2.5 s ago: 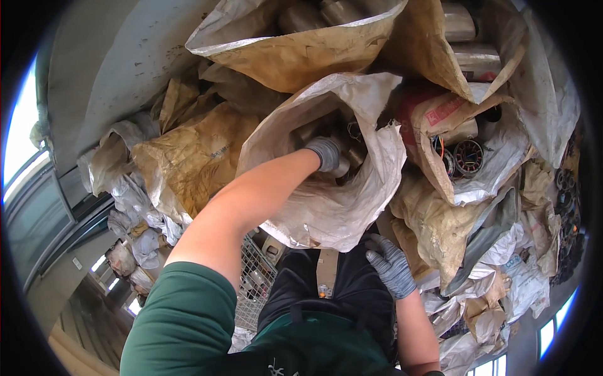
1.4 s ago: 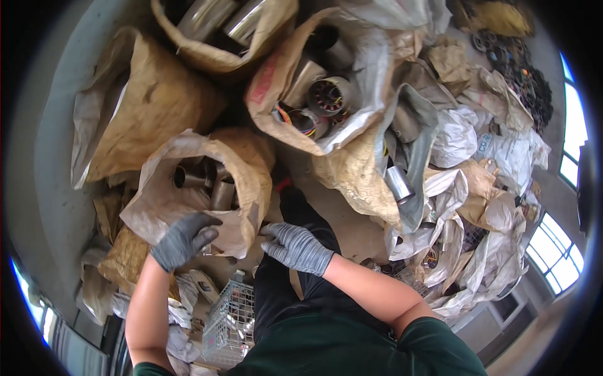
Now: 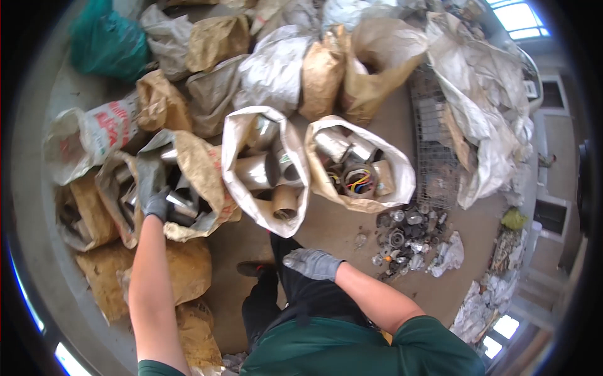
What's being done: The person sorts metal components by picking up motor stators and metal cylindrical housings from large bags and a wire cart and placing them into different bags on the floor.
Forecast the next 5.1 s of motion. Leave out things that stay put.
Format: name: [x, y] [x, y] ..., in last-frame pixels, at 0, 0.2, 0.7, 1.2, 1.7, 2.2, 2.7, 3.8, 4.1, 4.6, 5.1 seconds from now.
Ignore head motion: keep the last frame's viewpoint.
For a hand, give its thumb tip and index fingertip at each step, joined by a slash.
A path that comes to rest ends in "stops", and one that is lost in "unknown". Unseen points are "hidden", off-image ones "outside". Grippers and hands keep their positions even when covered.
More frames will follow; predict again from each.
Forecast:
steel stator with copper windings: [179, 204] [177, 209] [171, 216] [241, 262] [225, 250] [258, 169] [301, 212] [298, 193] [234, 175] [198, 200] [198, 200]
shiny steel stator with colored wires: hidden hidden hidden hidden hidden hidden hidden [164, 200] [153, 212] [153, 285] [158, 292]
steel stator with round red sticker: hidden hidden hidden hidden hidden hidden hidden [187, 218] [172, 244] [177, 306] [196, 316]
left hand: [171, 194]/[168, 189] [174, 206]/[171, 199] [175, 236]/[173, 232] [222, 290]/[216, 288] [181, 302]/[188, 298] [180, 266]/[178, 261] [174, 227]/[171, 224] [170, 215]/[170, 213] [155, 244]/[152, 240] [161, 311]/[161, 298] [173, 316]/[170, 309]
right hand: [287, 263]/[288, 260] [286, 259]/[291, 262] [273, 242]/[270, 239] [234, 236]/[233, 245] [218, 253]/[219, 251] [260, 182]/[261, 173] [309, 212]/[307, 206] [303, 195]/[303, 190] [226, 185]/[226, 180] [199, 203]/[201, 199] [176, 269]/[186, 264]

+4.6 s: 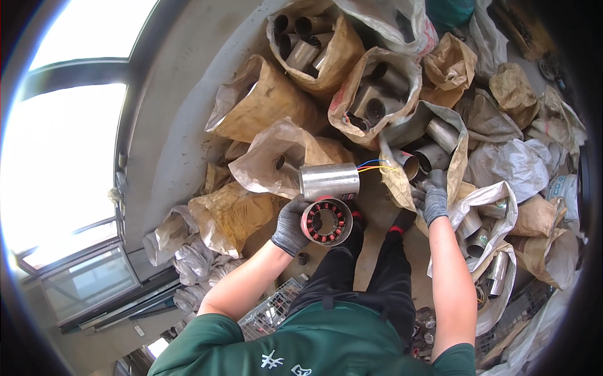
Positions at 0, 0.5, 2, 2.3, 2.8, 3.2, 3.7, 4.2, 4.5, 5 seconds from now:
brown woven sack with white lining: [285, 158] [285, 158] [285, 158] [285, 158] [285, 158] [294, 180] [309, 175] [323, 238] [336, 265] [323, 223]
shiny steel stator with colored wires: [329, 181] [339, 200] [285, 266] [258, 307] [281, 342] hidden hidden hidden hidden hidden
steel stator with round red sticker: [327, 222] [337, 251] hidden hidden hidden hidden hidden hidden hidden hidden
left hand: [305, 205]/[319, 195] [321, 228]/[326, 221] [277, 280]/[280, 266] [261, 317]/[261, 312] [280, 342]/[286, 342] [268, 250]/[276, 252] [289, 204]/[291, 205] [338, 269]/[343, 268] [325, 292]/[328, 289] [281, 209]/[287, 204]
right hand: [422, 181]/[422, 177] [381, 211]/[374, 206] [302, 251]/[304, 247] [331, 239]/[336, 223] [360, 222]/[371, 220] [329, 147]/[353, 142] [352, 194]/[357, 194] [382, 255]/[382, 252] [381, 280]/[382, 277] [335, 183]/[337, 189]

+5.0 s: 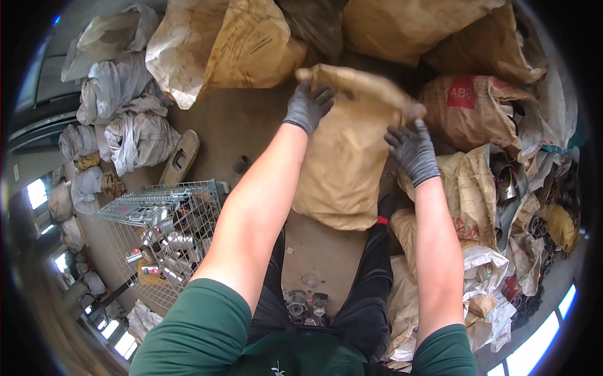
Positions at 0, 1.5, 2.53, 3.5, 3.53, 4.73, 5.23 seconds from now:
brown woven sack with white lining: [347, 150] [355, 130] [331, 209] [197, 120] stops
steel stator with red windings: hidden hidden hidden [307, 148] [307, 148] [285, 146] [281, 144]
steel stator with red label: hidden hidden hidden [343, 149] [343, 149] [327, 154] [296, 150]
left hand: [309, 88]/[315, 89] [290, 163]/[289, 166] [258, 251]/[257, 253] [159, 123]/[154, 113] [180, 133]/[176, 123] [282, 151]/[284, 149] [283, 151]/[281, 147]
right hand: [419, 128]/[399, 131] [424, 173]/[420, 173] [418, 253]/[408, 249] [292, 243]/[291, 237] [306, 239]/[305, 235] [342, 147]/[343, 144] [322, 146]/[318, 143]

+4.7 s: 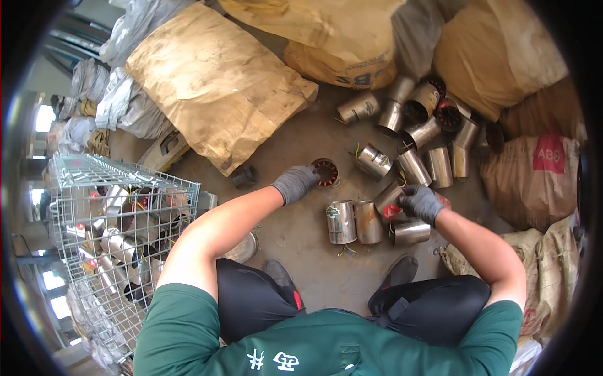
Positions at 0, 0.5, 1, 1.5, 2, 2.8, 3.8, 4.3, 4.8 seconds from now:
brown woven sack with white lining: [219, 85] [219, 85] [219, 85] [213, 89] [270, 117] [264, 119] [272, 113] stops
steel stator with red windings: [324, 173] [318, 168] [301, 168] [301, 168] [306, 224] hidden hidden hidden hidden
steel stator with red label: [390, 200] [353, 178] [319, 168] [324, 163] [319, 241] hidden hidden hidden hidden
steel stator with dark label: [373, 161] [373, 161] [373, 161] [373, 161] [373, 161] [373, 161] [286, 140] hidden hidden
steel stator with red windings: [449, 116] [449, 116] [449, 116] [449, 116] [449, 116] [449, 116] [449, 116] [443, 109] [462, 140]
left hand: [312, 181]/[316, 180] [315, 181]/[313, 176] [294, 170]/[296, 156] [218, 104]/[211, 80] [218, 102]/[221, 78] [210, 134]/[206, 114] [243, 143]/[242, 112] stops
right hand: [398, 201]/[397, 197] [378, 189]/[372, 184] [332, 176]/[338, 169] [325, 166]/[329, 163] [331, 212]/[331, 206] [380, 196]/[381, 189] [314, 169]/[310, 173] [444, 112]/[453, 99] [444, 144]/[439, 133]

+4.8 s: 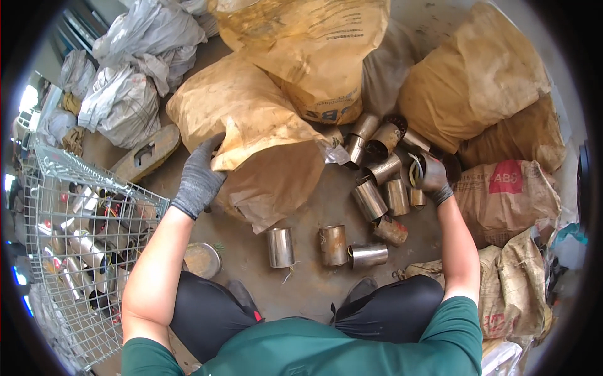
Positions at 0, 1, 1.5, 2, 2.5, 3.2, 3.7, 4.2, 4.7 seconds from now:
brown woven sack with white lining: [250, 139] [252, 136] [255, 139] [252, 136] [252, 140] [255, 135] [265, 143] [244, 142] [244, 142]
dark steel stator: [397, 124] [397, 124] [409, 122] [335, 209] hidden hidden hidden hidden hidden
plain steel stator: [428, 165] [428, 165] [428, 165] [428, 165] [428, 165] [399, 199] hidden hidden hidden
left hand: [225, 163]/[222, 135] [230, 162]/[228, 136] [238, 167]/[232, 142] [238, 159]/[235, 133] [230, 177]/[231, 139] [226, 176]/[233, 132] [248, 180]/[251, 140] [286, 269]/[304, 236] [279, 254]/[272, 225]
right hand: [407, 175]/[403, 165] [409, 132]/[416, 133] [414, 128]/[416, 125] [362, 195]/[355, 194] [338, 196]/[336, 198] [398, 192]/[390, 186] [306, 209]/[303, 195] [342, 261]/[326, 235] [344, 251]/[328, 223]

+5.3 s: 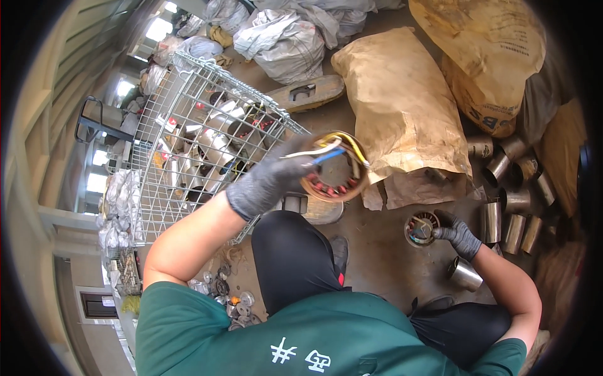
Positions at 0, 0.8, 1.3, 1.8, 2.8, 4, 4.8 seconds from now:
steel stator with yellow, blue and white wires: [333, 167] [270, 150] [310, 167] [383, 262] [408, 271] stops
rusty steel stator: [422, 228] [417, 217] [419, 217] [436, 204] [440, 212] hidden hidden
shiny steel stator with wires: [491, 222] [491, 222] [491, 222] [491, 222] [491, 222] [486, 212] [465, 237]
left hand: [315, 160]/[325, 140] [255, 178]/[250, 107] [290, 194]/[296, 120] [383, 260]/[385, 239] [406, 257]/[412, 236] [125, 132]/[121, 130] [439, 251]/[466, 235]
right hand: [436, 232]/[432, 212] [441, 217]/[422, 213] [445, 219]/[422, 214] [456, 220]/[444, 186] [455, 215]/[453, 206] [477, 224]/[493, 205] [450, 268]/[471, 208]

